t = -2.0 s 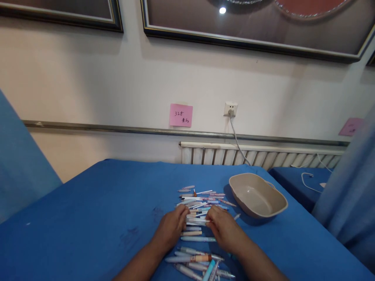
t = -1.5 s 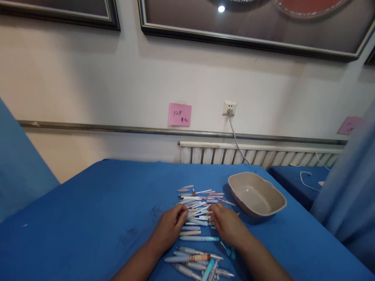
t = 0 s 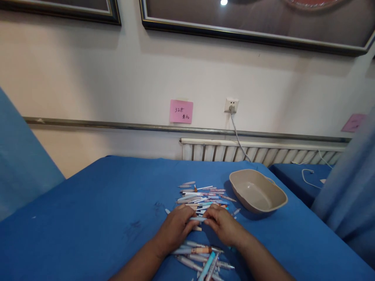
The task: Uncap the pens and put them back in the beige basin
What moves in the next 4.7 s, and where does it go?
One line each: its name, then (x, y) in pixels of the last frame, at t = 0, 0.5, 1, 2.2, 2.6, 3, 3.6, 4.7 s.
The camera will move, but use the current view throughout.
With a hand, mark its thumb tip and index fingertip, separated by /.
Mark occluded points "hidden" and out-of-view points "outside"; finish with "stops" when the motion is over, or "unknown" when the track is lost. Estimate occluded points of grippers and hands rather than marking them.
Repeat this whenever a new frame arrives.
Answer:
pale blue pen with orange cap: (191, 251) (191, 251) (191, 251) (194, 231) (196, 236) (197, 231) (198, 231) (191, 221)
left hand: (198, 220)/(196, 223) (190, 208)/(191, 213) (186, 202)/(188, 202) (194, 234)/(197, 230) (196, 234)/(197, 238) (194, 233)/(198, 225) (194, 233)/(197, 225) (188, 223)/(191, 218)
right hand: (207, 222)/(204, 223) (210, 216)/(207, 216) (213, 223)/(210, 221) (204, 232)/(202, 231) (206, 236)/(205, 238) (209, 233)/(207, 236) (211, 231)/(208, 234) (219, 223)/(217, 222)

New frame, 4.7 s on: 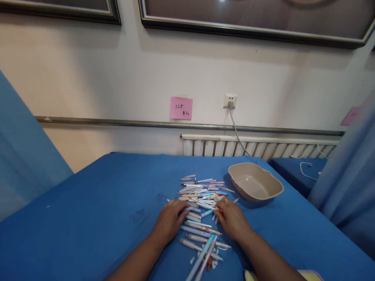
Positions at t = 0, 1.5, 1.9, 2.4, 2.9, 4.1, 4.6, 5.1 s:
blue pen with blue cap: (197, 232) (197, 232) (197, 232) (197, 232) (197, 232) (200, 219) stops
white pen with brown cap: (202, 228) (201, 218) (201, 219) (198, 209) hidden hidden hidden hidden
left hand: (188, 211)/(191, 207) (196, 218)/(195, 223) (195, 216)/(196, 217) (184, 205)/(187, 204) (190, 212)/(194, 209) (196, 224)/(199, 221) (196, 220)/(197, 223) (196, 222)/(199, 210)
right hand: (217, 211)/(215, 210) (208, 220)/(204, 219) (208, 220)/(205, 220) (214, 213)/(211, 214) (212, 220)/(208, 216) (213, 224)/(207, 221) (208, 224)/(202, 222) (209, 222)/(204, 221)

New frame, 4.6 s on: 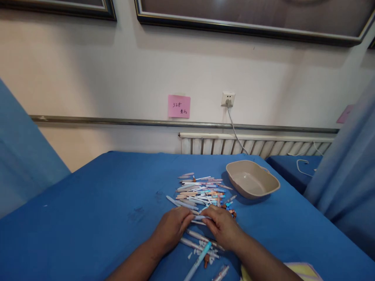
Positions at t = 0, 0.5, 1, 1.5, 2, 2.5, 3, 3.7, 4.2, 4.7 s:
long blue pen with turquoise cap: (198, 261) (198, 261) (198, 261) (198, 261) (198, 261) (191, 246) (198, 218) (197, 218) (189, 208) hidden
blue pen with blue cap: (199, 217) (196, 216) (190, 208) hidden hidden hidden hidden hidden hidden hidden
left hand: (194, 217)/(195, 220) (193, 219)/(197, 207) (181, 202)/(184, 202) (189, 212)/(192, 206) (187, 214)/(190, 210) (188, 211)/(191, 209) (193, 218)/(195, 217) (191, 213)/(194, 210) (183, 203)/(185, 206) (192, 216)/(194, 210)
right hand: (205, 221)/(200, 219) (206, 219)/(201, 218) (213, 211)/(210, 211) (209, 219)/(209, 219) (206, 226)/(205, 218) (204, 243)/(202, 239) (207, 221)/(204, 222) (206, 221)/(202, 219) (215, 211)/(211, 210) (207, 219)/(203, 216)

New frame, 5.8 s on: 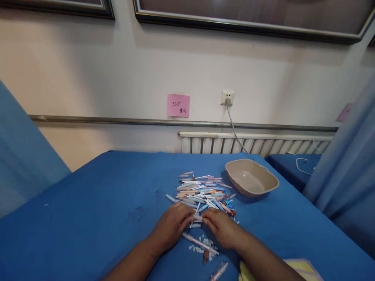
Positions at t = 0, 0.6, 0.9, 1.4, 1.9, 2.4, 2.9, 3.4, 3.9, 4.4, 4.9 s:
pale pink pen: (200, 244) (200, 244) (200, 244) (200, 244) (200, 244) (200, 244) (200, 244) (200, 244) (196, 227) (197, 222) (199, 219)
left hand: (195, 218)/(196, 219) (194, 214)/(195, 220) (195, 220)/(199, 210) (195, 218)/(198, 214) (193, 217)/(196, 217) (192, 212)/(192, 218) (194, 220)/(191, 214) (185, 212)/(190, 208) (186, 211)/(192, 204) (196, 219)/(195, 213) (197, 223)/(201, 212)
right hand: (205, 221)/(201, 224) (205, 221)/(204, 222) (205, 221)/(204, 221) (205, 220)/(205, 220) (208, 218)/(207, 219) (209, 215)/(205, 207) (222, 197)/(220, 201) (213, 214)/(210, 214) (202, 235)/(200, 233) (207, 224)/(203, 224) (207, 221)/(203, 222)

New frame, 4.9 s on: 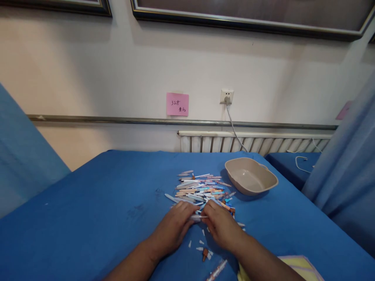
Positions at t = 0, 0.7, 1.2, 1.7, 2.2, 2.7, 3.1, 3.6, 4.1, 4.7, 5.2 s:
pink patterned pen: (217, 271) (217, 271) (217, 271) (217, 271) (206, 249) (197, 231) (195, 219) (191, 216) hidden hidden hidden
pale pink pen: (198, 217) (197, 216) (196, 209) hidden hidden hidden hidden hidden hidden hidden hidden
left hand: (196, 221)/(200, 210) (192, 218)/(195, 207) (186, 206)/(189, 206) (185, 207)/(187, 207) (192, 220)/(196, 213) (192, 217)/(195, 212) (190, 213)/(193, 208) (184, 207)/(187, 202) (183, 205)/(186, 200) (184, 208)/(187, 204) (198, 232)/(201, 208)
right hand: (207, 219)/(203, 221) (207, 217)/(204, 219) (214, 211)/(211, 211) (213, 214)/(210, 214) outside/(199, 275) (206, 233)/(205, 230) (203, 220)/(199, 220) (206, 216)/(204, 218) (203, 219)/(199, 213) (212, 211)/(210, 211) (218, 229)/(218, 213)

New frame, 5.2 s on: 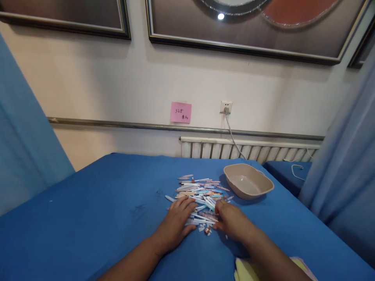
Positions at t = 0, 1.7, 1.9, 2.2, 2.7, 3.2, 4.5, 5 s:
left hand: (198, 231)/(201, 208) (169, 161)/(175, 182) (187, 172)/(185, 188) (189, 217)/(189, 221) (186, 222)/(188, 226) (187, 227)/(188, 228) (184, 210)/(185, 211) (187, 211)/(190, 209)
right hand: (217, 230)/(217, 215) (247, 159)/(235, 178) unknown

